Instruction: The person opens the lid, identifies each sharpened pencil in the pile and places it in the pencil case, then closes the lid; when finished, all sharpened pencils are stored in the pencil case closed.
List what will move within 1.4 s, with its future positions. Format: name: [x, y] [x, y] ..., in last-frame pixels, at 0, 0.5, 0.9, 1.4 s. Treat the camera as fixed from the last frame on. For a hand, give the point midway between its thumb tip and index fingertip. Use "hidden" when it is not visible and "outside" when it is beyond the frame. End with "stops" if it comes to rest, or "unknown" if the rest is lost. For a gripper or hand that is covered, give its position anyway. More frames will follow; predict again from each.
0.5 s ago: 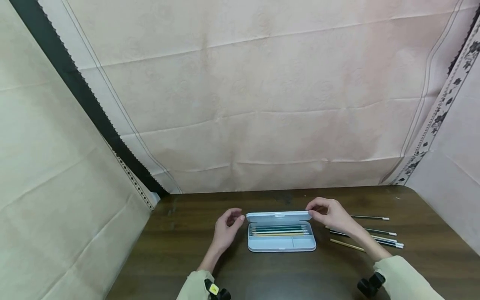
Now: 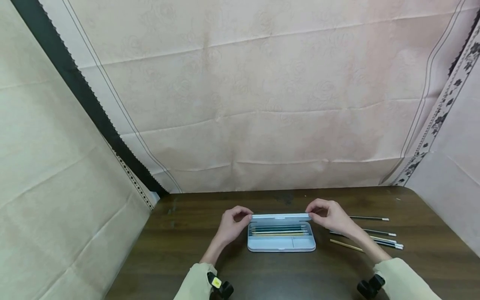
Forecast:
left hand: [250, 214] [251, 222] [253, 230] unknown
right hand: [306, 215] [306, 223] [306, 229] unknown

